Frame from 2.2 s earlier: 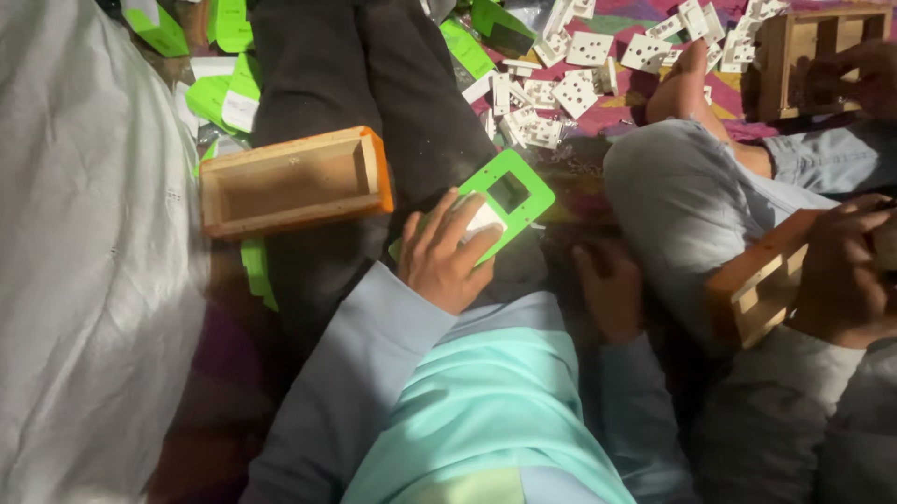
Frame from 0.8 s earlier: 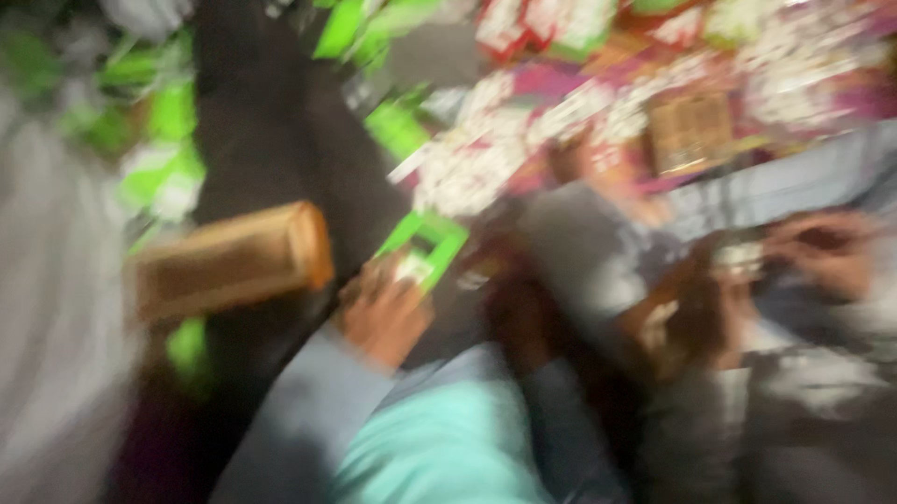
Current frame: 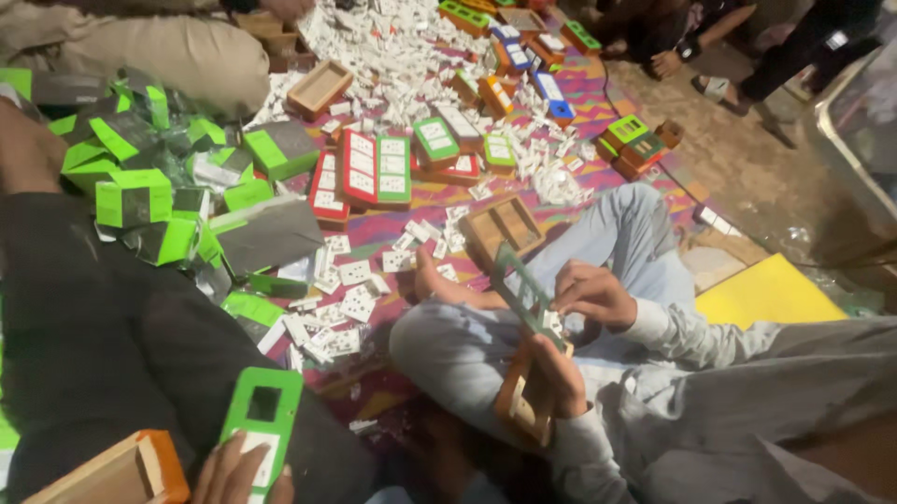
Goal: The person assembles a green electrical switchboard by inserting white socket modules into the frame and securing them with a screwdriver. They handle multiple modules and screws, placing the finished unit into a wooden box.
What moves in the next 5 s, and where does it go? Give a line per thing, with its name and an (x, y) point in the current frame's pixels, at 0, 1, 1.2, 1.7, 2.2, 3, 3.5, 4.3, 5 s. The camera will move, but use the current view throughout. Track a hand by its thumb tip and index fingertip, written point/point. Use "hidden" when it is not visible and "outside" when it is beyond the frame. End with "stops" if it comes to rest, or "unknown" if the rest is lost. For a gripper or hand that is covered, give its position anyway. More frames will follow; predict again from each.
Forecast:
green switchboard plate with white sockets: (255, 448) (267, 475) (256, 482) (209, 472) (222, 481) (231, 488) (248, 487) (265, 486) (270, 486)
small screwdriver: hidden hidden hidden (317, 463) (320, 471) (317, 488) (336, 489) (350, 487) (353, 485)
left hand: (281, 467)/(267, 452) (280, 484)/(261, 446) (261, 490)/(248, 466) (231, 475)/(208, 453) (244, 484)/(224, 466) (252, 494)/(233, 476) (262, 496)/(244, 474) (271, 494)/(257, 474) (276, 495)/(265, 477)
right hand: (546, 318)/(540, 306) (295, 457)/(282, 441) (287, 466)/(274, 439) (317, 476)/(310, 454) (324, 483)/(319, 454) (324, 496)/(316, 473) (347, 496)/(336, 474) (360, 494)/(356, 484) (357, 503)/(362, 461)

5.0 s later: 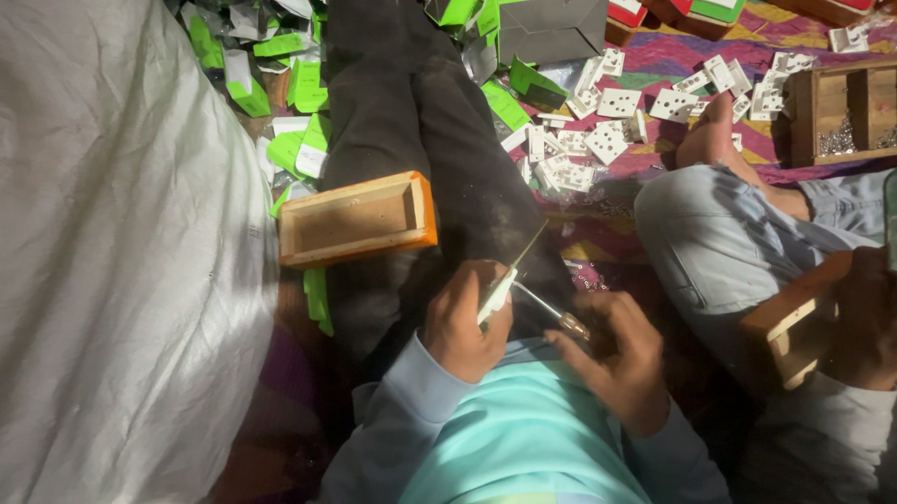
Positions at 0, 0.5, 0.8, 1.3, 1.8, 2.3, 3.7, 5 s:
green switchboard plate with white sockets: (503, 281) (502, 282) (483, 282) (480, 271) (488, 274) (482, 272) (475, 277) (481, 281)
small screwdriver: (561, 318) (561, 313) (538, 311) (520, 304) (534, 305) stops
left hand: (504, 291)/(502, 272) (502, 287)/(497, 269) (490, 282)/(486, 265) (555, 315)/(566, 312) (544, 292)/(556, 290) (480, 271)/(487, 269) (478, 275)/(478, 263) (482, 286)/(477, 262)
right hand: (560, 335)/(577, 303) (564, 332)/(570, 319) (832, 233)/(840, 216) (840, 265)/(860, 246) (850, 274)/(865, 241) (839, 281)/(872, 244) outside (890, 268)/outside

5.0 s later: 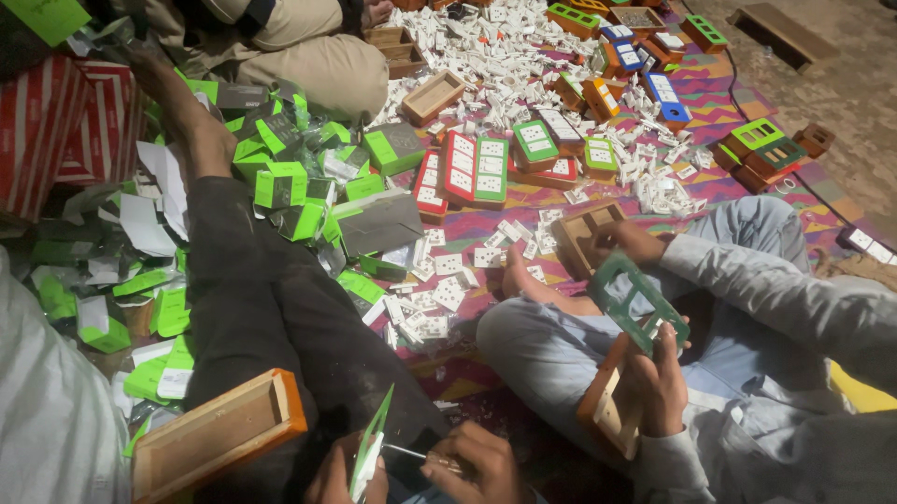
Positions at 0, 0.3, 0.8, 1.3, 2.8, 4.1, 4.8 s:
right hand: (655, 338)/(661, 325) (671, 335)/(672, 324) (583, 354)/(586, 338) (434, 470)/(432, 445) (431, 467)/(434, 436) (423, 466)/(424, 456) (422, 468)/(425, 441)

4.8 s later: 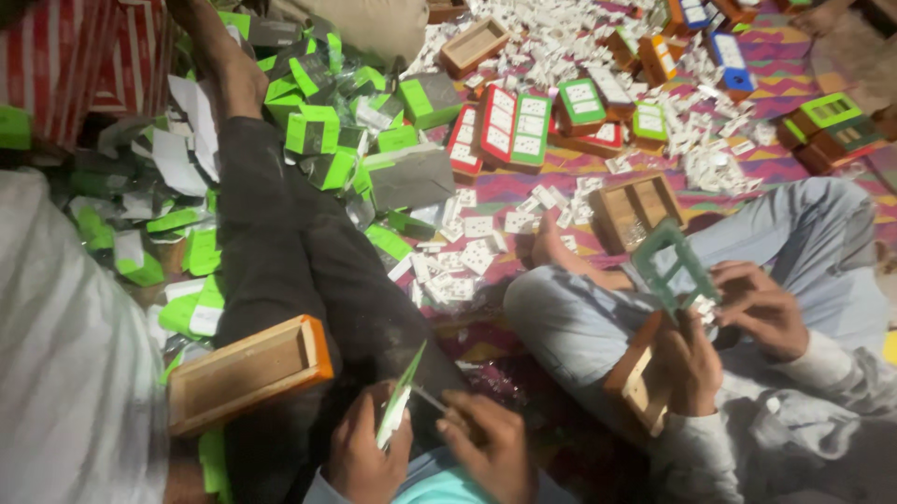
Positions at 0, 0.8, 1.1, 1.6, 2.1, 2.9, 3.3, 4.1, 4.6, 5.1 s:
green switchboard plate with white sockets: (398, 403) (378, 393) (379, 394) (380, 393) (382, 397) (384, 399) (385, 397) (392, 397) stops

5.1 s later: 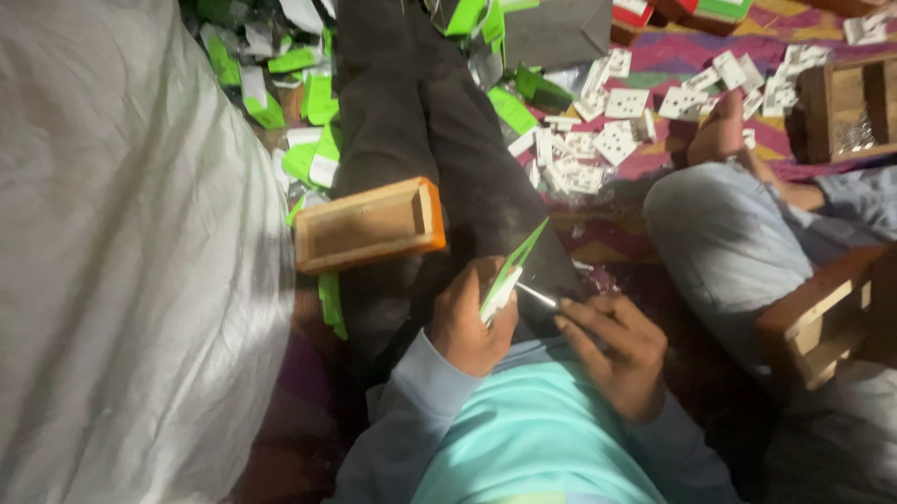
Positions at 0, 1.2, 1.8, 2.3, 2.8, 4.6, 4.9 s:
green switchboard plate with white sockets: (507, 279) (513, 282) (506, 278) (512, 277) (505, 275) (446, 267) (456, 320)
left hand: (509, 290)/(509, 264) (514, 292)/(511, 266) (508, 290)/(508, 264) (510, 292)/(509, 264) (507, 289)/(508, 261) (470, 278)/(395, 216) (479, 327)/(454, 226)
right hand: (564, 323)/(568, 300) (560, 336)/(582, 303) (561, 314)/(564, 297) (559, 330)/(580, 296) (559, 319)/(563, 307) outside (791, 264)/(799, 256)

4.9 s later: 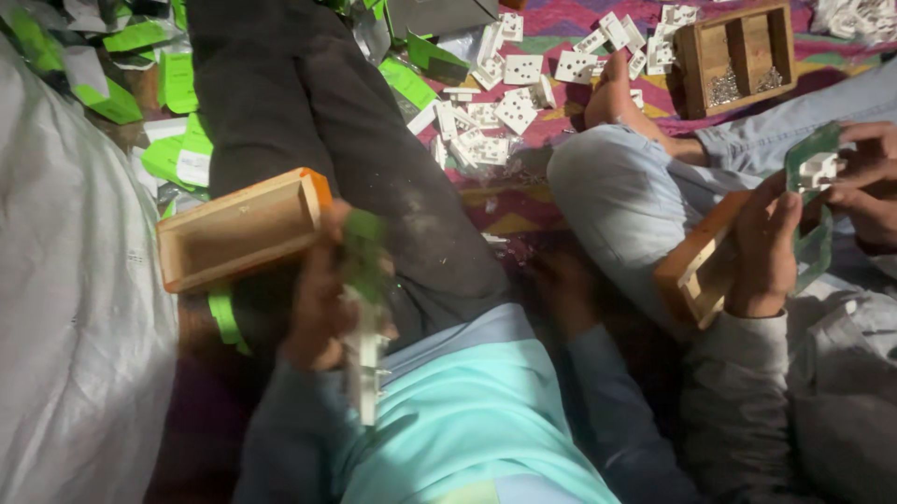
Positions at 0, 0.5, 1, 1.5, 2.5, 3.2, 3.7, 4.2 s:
green switchboard plate with white sockets: (364, 319) (450, 340) (418, 261) (430, 265) (436, 263) (435, 265) (429, 257) (397, 274)
left hand: (389, 323)/(350, 217) (462, 382)/(465, 320) (402, 267)/(424, 248) (424, 266)/(434, 250) (432, 268)/(442, 248) (434, 269)/(442, 248) (436, 269)/(425, 245) (410, 312)/(416, 240)
right hand: (677, 213)/(682, 205) (520, 248)/(514, 246) (504, 256)/(502, 245) (448, 251)/(443, 246) (460, 240)/(455, 235) (460, 242)/(455, 239) (432, 239)/(422, 228) (489, 111)/(517, 78)

